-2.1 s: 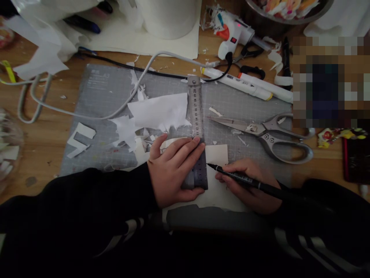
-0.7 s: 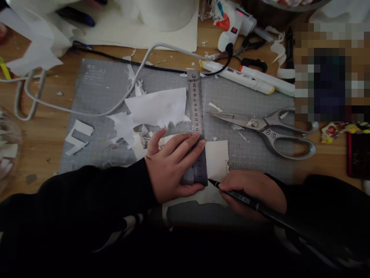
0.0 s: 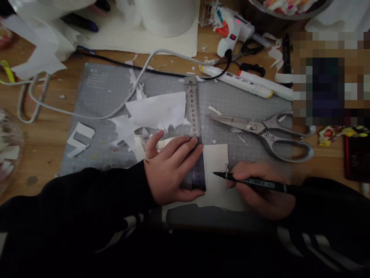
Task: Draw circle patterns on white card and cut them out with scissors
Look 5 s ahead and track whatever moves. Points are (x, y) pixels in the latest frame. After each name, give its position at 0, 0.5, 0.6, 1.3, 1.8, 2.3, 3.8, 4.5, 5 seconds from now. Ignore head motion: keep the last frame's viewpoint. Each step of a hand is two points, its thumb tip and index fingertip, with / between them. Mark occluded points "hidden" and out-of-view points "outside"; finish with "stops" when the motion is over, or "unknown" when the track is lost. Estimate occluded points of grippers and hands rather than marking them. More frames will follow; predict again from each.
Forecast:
steel ruler: (195, 131) (195, 140) (195, 140) (195, 144) (199, 177) (192, 160) (197, 152) (204, 198) (227, 195)
black pen: (257, 182) (254, 176) (259, 176) (277, 162) (244, 188) (230, 202) (239, 185) (231, 246) (244, 240)
left hand: (205, 188)/(203, 148) (208, 210)/(204, 170) (206, 207)/(202, 173) (194, 208)/(197, 211) (182, 261)/(196, 242) (204, 267)/(210, 258) (198, 233)/(209, 223) (185, 267)/outside (194, 266)/(205, 256)
right hand: (236, 183)/(233, 180) (235, 167)/(222, 166) (237, 166)/(223, 166) (252, 154)/(245, 150) (223, 196)/(220, 186) (215, 210)/(205, 200) (225, 185)/(217, 174) (227, 277)/outside outside

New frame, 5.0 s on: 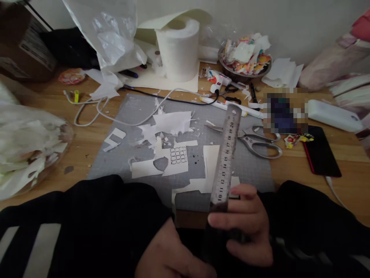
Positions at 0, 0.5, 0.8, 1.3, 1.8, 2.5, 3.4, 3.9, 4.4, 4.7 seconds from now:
steel ruler: (222, 179) (240, 171) (248, 150) (246, 152) (243, 147) (234, 156) (239, 155) stops
black pen: (234, 198) (247, 157) (247, 161) (241, 154) (237, 151) (233, 161) (236, 162) stops
white card with ruled lines: (210, 174) (210, 174) (215, 171) (209, 173) (211, 169) (206, 181) (205, 170) stops
left hand: (197, 254)/(207, 240) (199, 217)/(211, 230) (210, 210)/(213, 187) (207, 199)/(210, 191) (209, 204)/(214, 187) (206, 206)/(210, 196) (207, 190)/(210, 192) stops
right hand: (216, 238)/(211, 240) (236, 158)/(231, 159) (225, 155)/(229, 145) (226, 148)/(227, 147) (222, 150)/(226, 142) (217, 162)/(218, 152) (222, 162)/(223, 155) (223, 161)/(223, 158) stops

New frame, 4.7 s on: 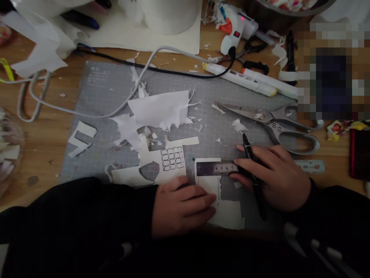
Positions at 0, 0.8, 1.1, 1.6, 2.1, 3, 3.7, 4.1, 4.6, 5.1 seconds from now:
steel ruler: (261, 168) (260, 168) (261, 168) (260, 168) (259, 168) (257, 168) (248, 168) stops
black pen: (254, 175) (253, 176) (253, 176) (253, 176) (254, 176) (254, 175) (255, 175) (256, 173) (269, 185) (250, 181)
left hand: (211, 211)/(216, 211) (208, 207)/(218, 206) (202, 190)/(204, 162) (191, 176)/(207, 168) (184, 178)/(206, 169) (184, 180)/(206, 171) (186, 179)/(207, 169) (198, 191)/(206, 169) stops
right hand: (233, 172)/(234, 165) (234, 171)/(234, 165) (234, 172)/(236, 164) (233, 172)/(235, 165) (234, 171)/(234, 164) (233, 170)/(234, 162) (233, 169)/(235, 161) (232, 168)/(235, 159) (246, 183)/(235, 166) (230, 174)/(224, 169)

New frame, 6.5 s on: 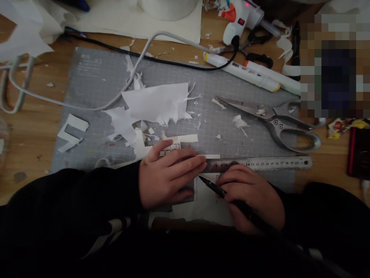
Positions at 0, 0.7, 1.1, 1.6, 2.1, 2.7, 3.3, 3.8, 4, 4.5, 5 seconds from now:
black pen: (243, 207) (242, 205) (243, 205) (259, 199) (266, 192) (269, 190) (270, 191) (270, 191) (270, 191) (258, 179) (253, 173)
left hand: (196, 186)/(205, 166) (195, 185)/(205, 167) (195, 192)/(205, 168) (195, 197)/(205, 168) (195, 196)/(205, 167) (195, 196)/(205, 167) (195, 193)/(205, 168) (196, 194)/(206, 168) (196, 193)/(206, 168) (197, 197)/(206, 166) (197, 199)/(207, 167)
right hand: (229, 196)/(225, 204) (228, 194)/(223, 202) (229, 191)/(225, 201) (245, 189)/(244, 199) (255, 187)/(255, 197) (258, 183)/(257, 191) (259, 183)/(260, 193) (256, 182)/(259, 191) (254, 182)/(258, 191) (238, 176)/(233, 173) (230, 168)/(236, 171)

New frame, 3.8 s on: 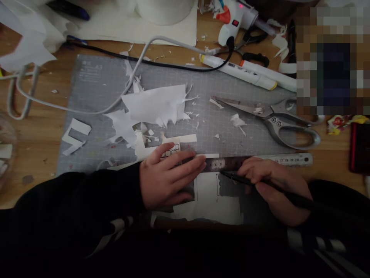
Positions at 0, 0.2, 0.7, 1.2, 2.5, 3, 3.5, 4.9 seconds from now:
steel ruler: (246, 163) (246, 163) (245, 163) (245, 167) (228, 198) (237, 201) (213, 200) (216, 201)
black pen: (268, 188) (268, 188) (256, 176) (252, 171) (268, 189) (285, 186) (230, 176) (270, 167)
white card with ruled lines: (208, 188) (208, 188) (208, 188) (208, 188) (204, 202) (205, 185) (197, 183) (204, 183)
left hand: (195, 193)/(205, 167) (195, 192)/(205, 167) (197, 195)/(205, 166) (197, 198)/(206, 166) (205, 215)/(212, 170) (203, 195)/(207, 156) (212, 192)/(197, 149) (220, 194)/(210, 145)
right hand: (254, 179)/(257, 188) (252, 179)/(256, 189) (236, 174)/(232, 171) (229, 167)/(235, 170) (226, 178)/(245, 165) (237, 175)/(254, 167) (208, 175)/(218, 172) (239, 160)/(241, 162)

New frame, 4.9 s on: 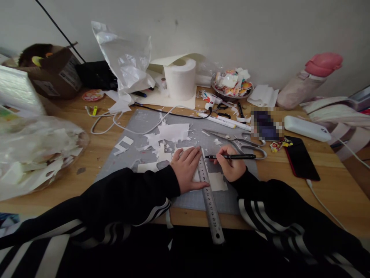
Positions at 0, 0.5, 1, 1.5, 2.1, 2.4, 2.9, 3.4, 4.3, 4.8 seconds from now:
steel ruler: (208, 192) (209, 193) (209, 193) (209, 192) (209, 192) (208, 192) (209, 192) (208, 191) (203, 189) (199, 182)
black pen: (231, 157) (231, 158) (231, 156) (231, 157) (231, 158) (230, 160) (232, 165) (233, 169) (230, 159) (229, 171)
right hand: (216, 154)/(218, 157) (215, 155)/(218, 158) (216, 156)/(218, 158) (217, 155)/(218, 159) (216, 156)/(217, 159) (215, 159)/(217, 161) (217, 164)/(219, 169) (217, 168)/(219, 174) (216, 154)/(211, 158) (215, 179)/(218, 175)

